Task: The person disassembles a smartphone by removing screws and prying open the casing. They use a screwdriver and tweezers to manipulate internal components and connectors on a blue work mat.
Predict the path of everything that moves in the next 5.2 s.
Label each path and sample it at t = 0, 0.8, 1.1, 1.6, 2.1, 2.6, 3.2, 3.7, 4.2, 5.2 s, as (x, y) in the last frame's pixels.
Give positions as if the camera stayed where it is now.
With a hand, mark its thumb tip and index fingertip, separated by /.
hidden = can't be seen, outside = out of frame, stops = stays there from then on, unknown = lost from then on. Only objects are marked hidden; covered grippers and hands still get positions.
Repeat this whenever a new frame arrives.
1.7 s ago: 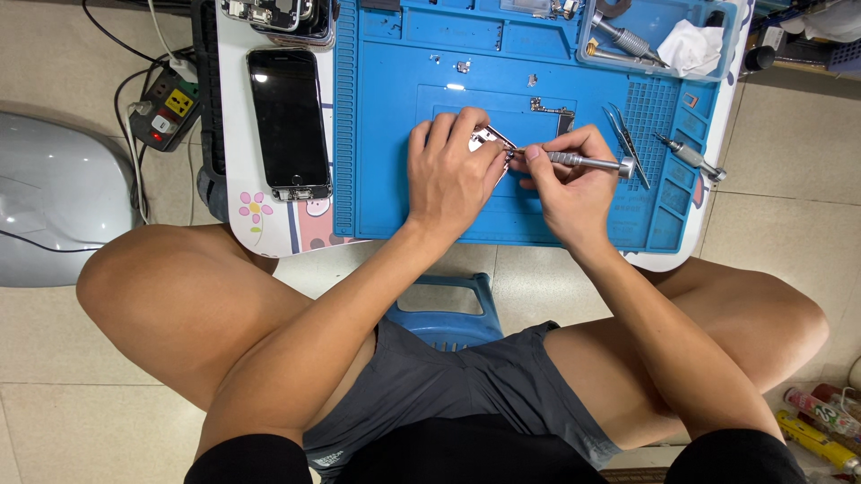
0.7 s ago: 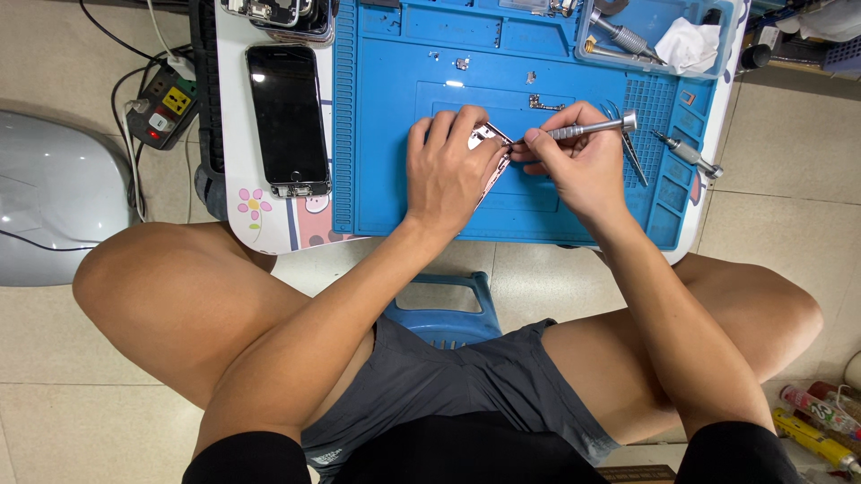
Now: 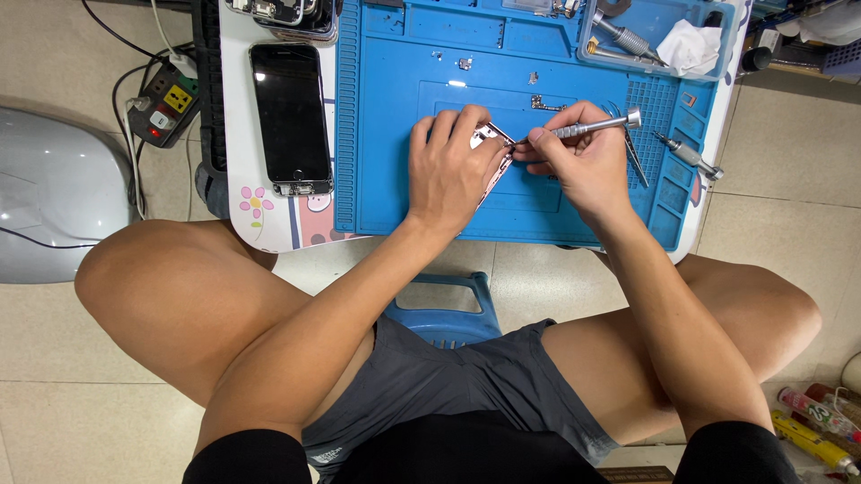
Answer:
silver precision screwdriver: (583, 129) (583, 130) (585, 130) (585, 135) (586, 135) (586, 134) (596, 125) (576, 120) (566, 121) (559, 123)
right hand: (529, 132)/(542, 130) (528, 132)/(540, 130) (529, 132)/(542, 130) (531, 137)/(544, 132) (531, 140)/(544, 135) (534, 140)/(547, 135) (540, 119)/(556, 118) (528, 116)/(540, 126) (518, 115)/(530, 129) (510, 124)/(529, 133)

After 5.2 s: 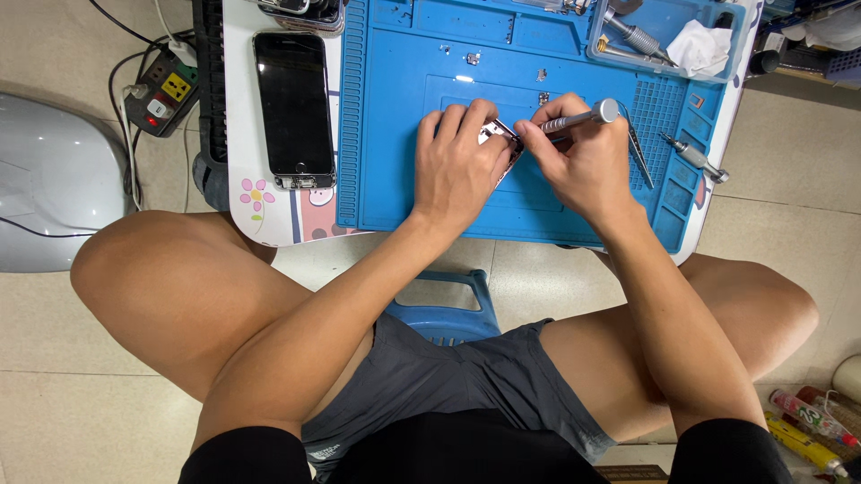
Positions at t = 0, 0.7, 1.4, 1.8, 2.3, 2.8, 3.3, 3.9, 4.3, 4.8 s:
silver precision screwdriver: (568, 121) (569, 121) (564, 124) (564, 124) (558, 123) (552, 118) (549, 120) (557, 118) (554, 129) (555, 115)
right hand: (518, 121)/(536, 131) (525, 118)/(539, 129) (521, 119)/(537, 130) (519, 121)/(536, 132) (511, 123)/(525, 125) (505, 130)/(588, 61) (529, 118)/(563, 87) (536, 105)/(566, 91) (558, 113)/(553, 121) (539, 94)/(543, 95)

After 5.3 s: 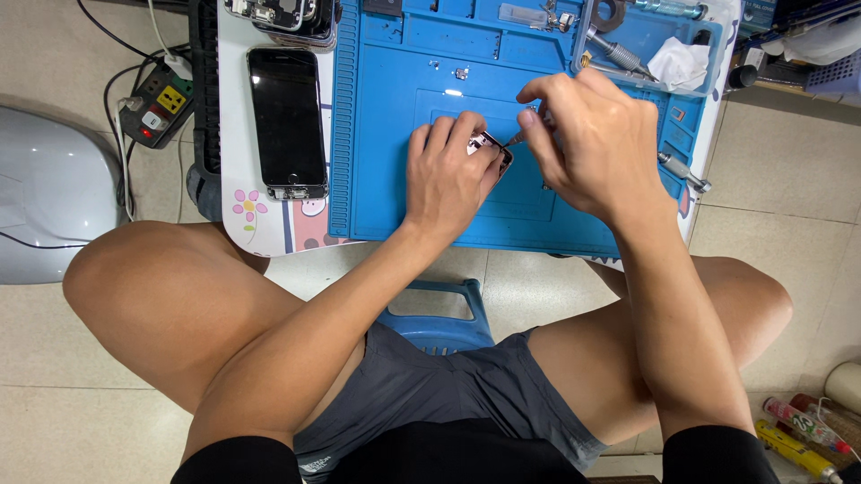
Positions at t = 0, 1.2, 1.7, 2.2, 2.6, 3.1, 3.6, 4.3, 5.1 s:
rose-gold phone housing: (478, 161) (479, 163) (478, 163) (479, 164) (481, 165) (480, 160) (478, 163) (479, 170) (523, 253)
silver precision screwdriver: (538, 126) (540, 124) (539, 125) (552, 127) (671, 89) (714, 52) (661, 47) (666, 52) (666, 52)
left hand: (500, 149)/(490, 156) (500, 155)/(492, 155) (498, 155)/(493, 153) (501, 157)/(492, 157) (488, 152)/(496, 147) (491, 149)/(497, 144) (494, 161)/(496, 138) (484, 203)/(472, 108) (532, 231)/(534, 178)
right hand: (526, 108)/(530, 98) (531, 105)/(531, 100) (529, 105)/(531, 106) (550, 105)/(546, 94) (700, 72)/(691, 63) (725, 64)/(730, 47) (688, 56)/(675, 40) (555, 155)/(552, 158) (563, 200)/(542, 227)

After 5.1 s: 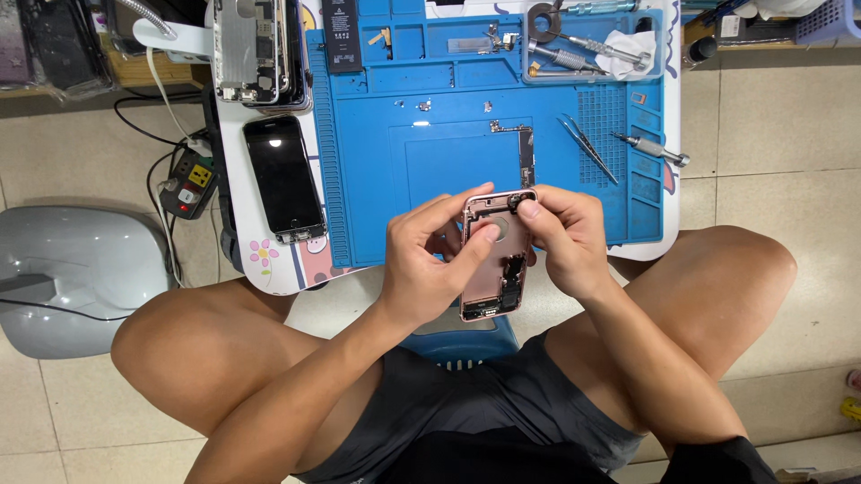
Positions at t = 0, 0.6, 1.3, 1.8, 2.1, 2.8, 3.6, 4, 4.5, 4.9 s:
rose-gold phone housing: (495, 255) (518, 282) (520, 285) (469, 233) (457, 220) stops
curved metal tweezers: (589, 149) (589, 149) (589, 149) (589, 149) (585, 144) (513, 191) (527, 177) (514, 173) (511, 170) (508, 176)
left hand: (496, 234)/(488, 188) (519, 306)/(504, 194) (523, 313)/(510, 203) (469, 193)/(469, 177) (459, 190)/(458, 167) (462, 187)/(452, 167) (455, 194)/(460, 183) stops
right hand: (524, 202)/(512, 229) (515, 210)/(505, 237) (516, 217)/(511, 244) (488, 189)/(477, 203) (582, 144)/(591, 132) (516, 195)/(515, 174) (495, 171)/(493, 174) (482, 168)/(481, 170) (480, 167)/(479, 174) (478, 170)/(475, 177)

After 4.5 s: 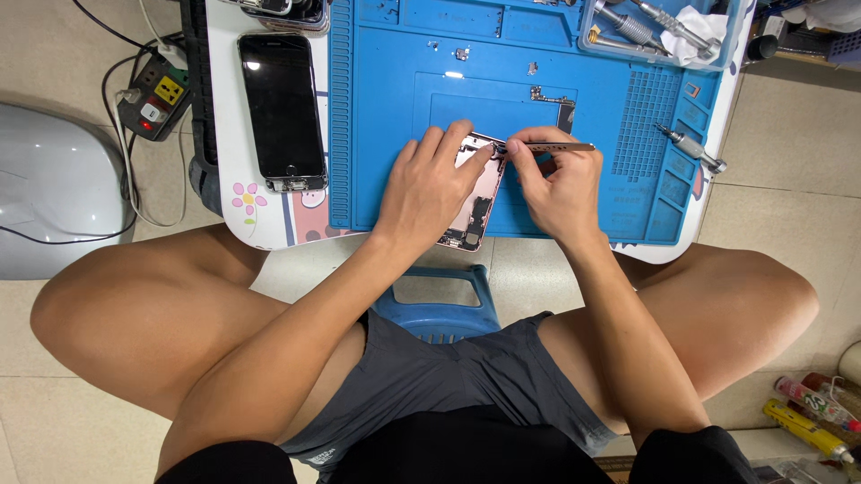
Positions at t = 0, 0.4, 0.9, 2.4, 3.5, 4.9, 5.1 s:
rose-gold phone housing: (472, 192) (470, 192) (470, 192) (474, 194) (498, 168) (494, 111) (499, 104)
curved metal tweezers: (549, 147) (544, 154) (537, 165) (654, 134) (655, 113) (632, 127) (624, 136)
left hand: (479, 161)/(485, 152) (478, 160)/(484, 151) (479, 163)/(485, 152) (475, 165)/(487, 149) (459, 177)/(483, 188) (470, 135)/(472, 122) (472, 134)/(474, 121)
right hand: (515, 137)/(512, 145) (513, 141)/(507, 149) (505, 147)/(501, 152) (631, 123)/(656, 91) (553, 147)/(552, 103) (637, 135)/(620, 123) (653, 140)/(621, 130)

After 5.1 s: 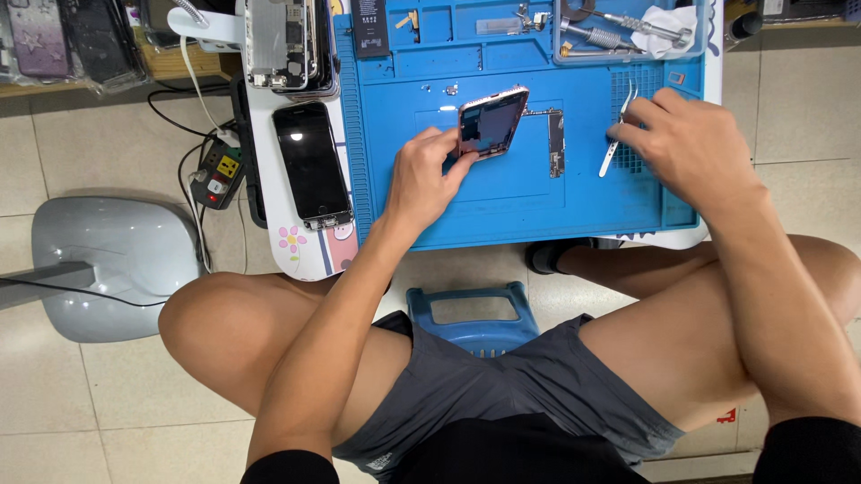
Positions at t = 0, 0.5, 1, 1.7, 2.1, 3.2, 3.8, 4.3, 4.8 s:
curved metal tweezers: (618, 132) (693, 99) (647, 102) (647, 106) (611, 89) (580, 88) (583, 83) stops
right hand: (651, 131)/(617, 127) (681, 99)/(685, 101) (630, 94)/(635, 99) (618, 116)/(620, 109) (584, 89)/(584, 85) (558, 86)/(557, 81) (564, 79)/(563, 73) stops

